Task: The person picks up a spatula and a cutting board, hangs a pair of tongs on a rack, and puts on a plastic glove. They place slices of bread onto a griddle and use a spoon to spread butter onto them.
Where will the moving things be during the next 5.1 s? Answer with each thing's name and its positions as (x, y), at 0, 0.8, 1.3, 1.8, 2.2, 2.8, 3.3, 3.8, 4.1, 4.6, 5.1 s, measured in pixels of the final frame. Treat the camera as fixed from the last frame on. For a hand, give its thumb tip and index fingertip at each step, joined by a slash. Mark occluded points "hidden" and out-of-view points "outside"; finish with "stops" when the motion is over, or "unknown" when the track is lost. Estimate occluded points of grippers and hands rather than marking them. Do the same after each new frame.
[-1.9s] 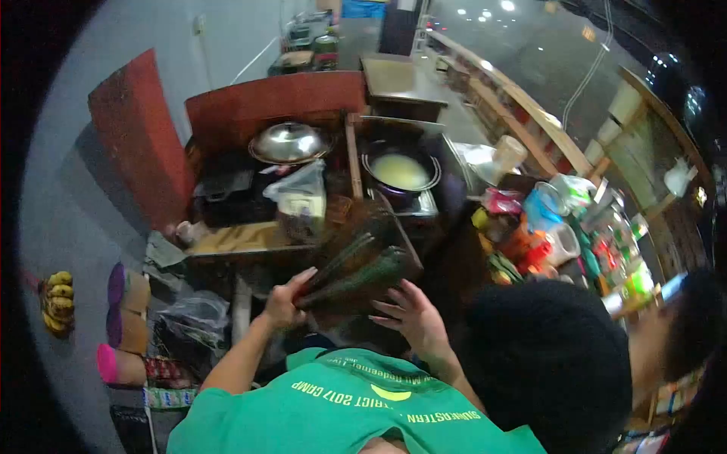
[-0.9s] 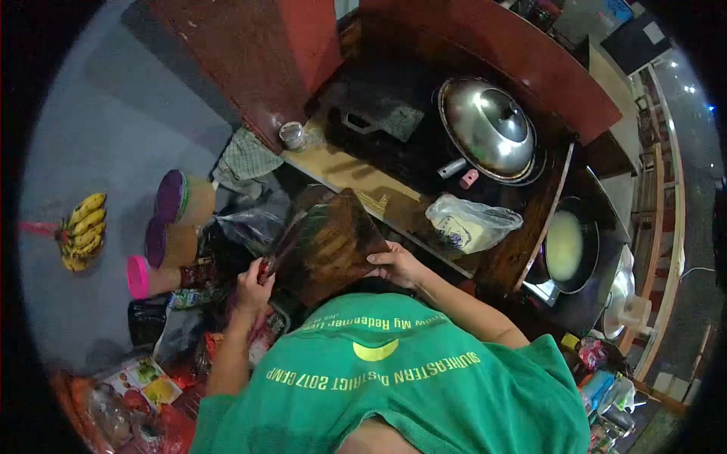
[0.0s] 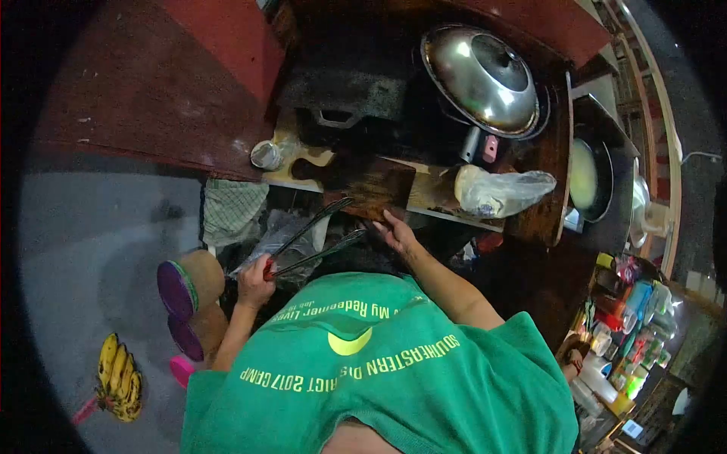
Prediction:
red-handled metal tongs: (309, 244) (295, 200) (135, 94) (96, 50) (112, 45) (117, 71) (112, 47) (101, 57) (98, 72) (93, 78) (104, 93)
left hand: (273, 261)/(267, 251) (252, 209)/(259, 185) (100, 204)/(71, 176) (189, 265)/(190, 256) (211, 265)/(211, 254) (234, 256)/(233, 246) unknown
right hand: (385, 209)/(377, 208) (306, 230)/(312, 201) (114, 81)/(143, 82) unknown

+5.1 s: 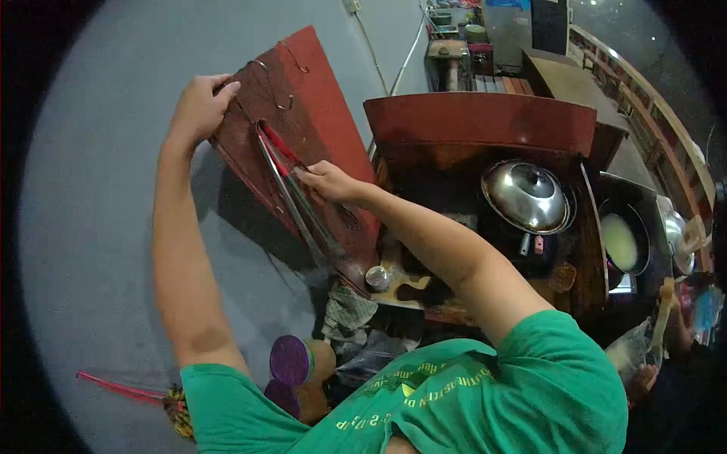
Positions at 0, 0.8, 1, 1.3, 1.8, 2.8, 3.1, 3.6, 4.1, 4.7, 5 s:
left hand: (236, 78)/(237, 77) (269, 122)/(261, 98) (393, 188)/(391, 178) (431, 275)/(429, 265) (424, 342)/(427, 332) (538, 306)/(543, 296) (610, 249)/(606, 229) (525, 181)/(530, 175) (513, 217)/(511, 221) (494, 203)/(491, 197) (558, 259)/(558, 253)
right hand: (295, 169)/(307, 192) (443, 313)/(440, 297) (461, 331)/(455, 308) (483, 312)/(488, 311) (559, 252)/(566, 247) (603, 261)/(600, 256) (603, 267)/(598, 261) (578, 247)/(574, 225) (563, 238)/(546, 224) (600, 273)/(615, 219) (582, 264)/(590, 213)

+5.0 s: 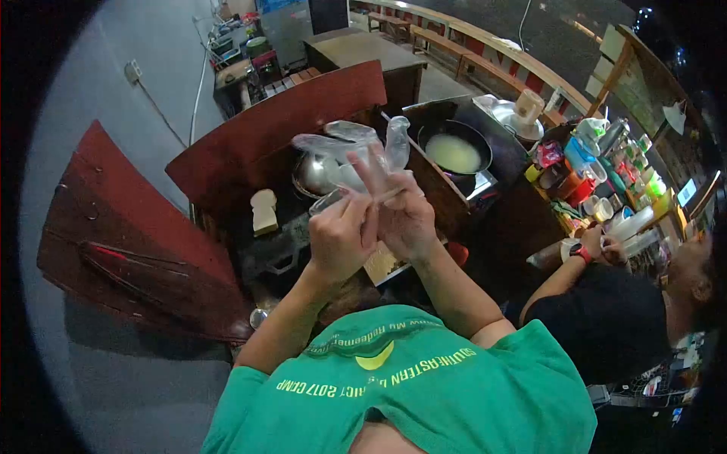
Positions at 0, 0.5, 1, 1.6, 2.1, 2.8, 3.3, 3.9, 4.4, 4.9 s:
left hand: (374, 206)/(369, 200) (374, 220)/(370, 217) (362, 225)/(354, 220) (354, 210)/(340, 209) (336, 193)/(320, 196) (326, 199)/(322, 205) (334, 204)/(322, 199) (349, 201)/(345, 199) (348, 203)/(329, 188) (353, 218)/(351, 207)
right hand: (395, 195)/(375, 148) (414, 164)/(371, 146) (383, 163)/(326, 170) (373, 138)/(333, 118) (359, 110)/(303, 112) (396, 114)/(352, 96) (336, 109)/(359, 73) (335, 112)/(383, 74) (449, 130)/(408, 83) (447, 116)/(399, 70)

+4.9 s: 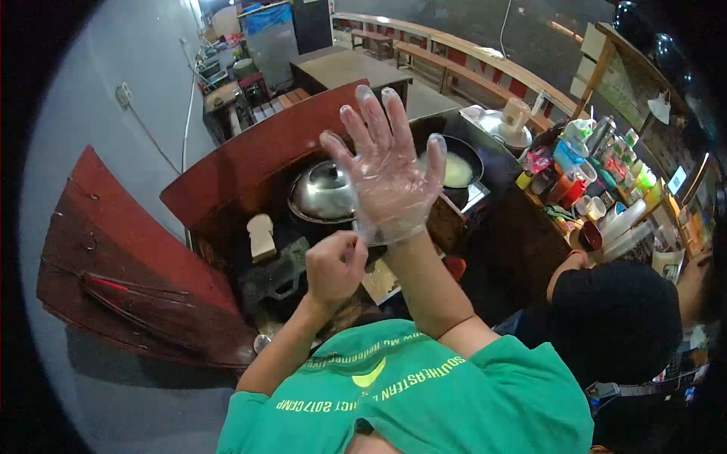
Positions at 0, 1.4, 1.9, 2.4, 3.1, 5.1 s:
left hand: (356, 242)/(353, 232) (347, 236)/(353, 216) (273, 196)/(319, 166) (269, 227)/(314, 189) (285, 246)/(332, 244) (266, 266)/(295, 251)
right hand: (445, 138)/(397, 94) (360, 206)/(369, 187) (343, 216)/(357, 215) (322, 263)/(328, 258) (316, 299)/(315, 289) (190, 277)/(188, 269)

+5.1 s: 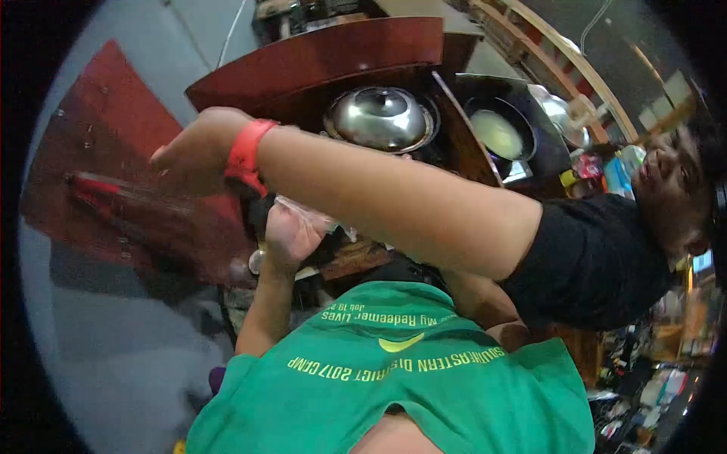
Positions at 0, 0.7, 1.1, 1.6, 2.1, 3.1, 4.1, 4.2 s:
left hand: (284, 182)/(321, 172) (289, 254)/(298, 237) (306, 252)/(314, 235) (306, 254)/(305, 234) (278, 225)/(295, 195) (331, 163)/(320, 146) (299, 154)/(282, 145) (297, 156)/(281, 146)
right hand: (192, 182)/(192, 173) (156, 244)/(146, 231) (139, 220)/(131, 220) (108, 189)/(95, 195) (309, 200)/(307, 187) (332, 214)/(332, 208) (415, 230)/(416, 226) (416, 225)/(419, 221)

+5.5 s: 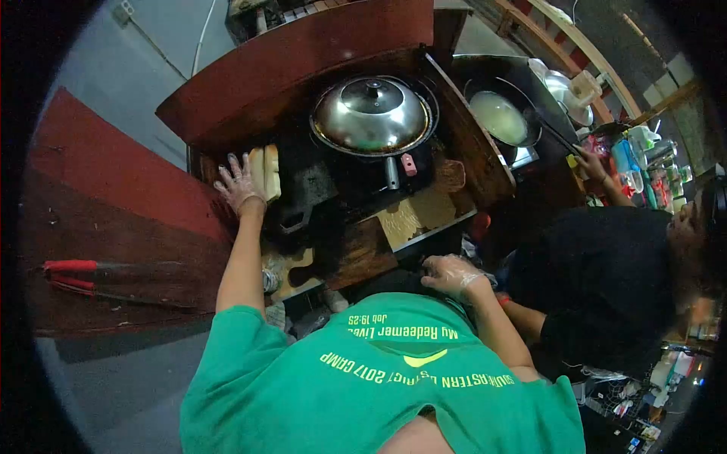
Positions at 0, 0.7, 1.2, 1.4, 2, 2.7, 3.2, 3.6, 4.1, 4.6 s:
slice of white bread: (271, 173) (263, 170) (264, 176) (273, 171) (279, 170) (279, 170) (283, 170) (286, 170) (309, 166) hidden
left hand: (254, 183)/(246, 151) (259, 170)/(254, 154) (256, 176)/(251, 158) (260, 176)/(261, 150) (264, 167)/(257, 150) (271, 165)/(250, 161) (297, 164)/(272, 150) (294, 172)/(276, 158) (385, 250)/(385, 246) (525, 174)/(534, 169)
right hand: (426, 279)/(429, 264) (423, 277)/(426, 263) (425, 267)/(431, 257) (428, 265)/(434, 256) (430, 266)/(435, 260) (425, 270)/(430, 264) (422, 275)/(425, 267) (435, 267)/(439, 256) (524, 215)/(527, 223) (624, 201)/(623, 206)

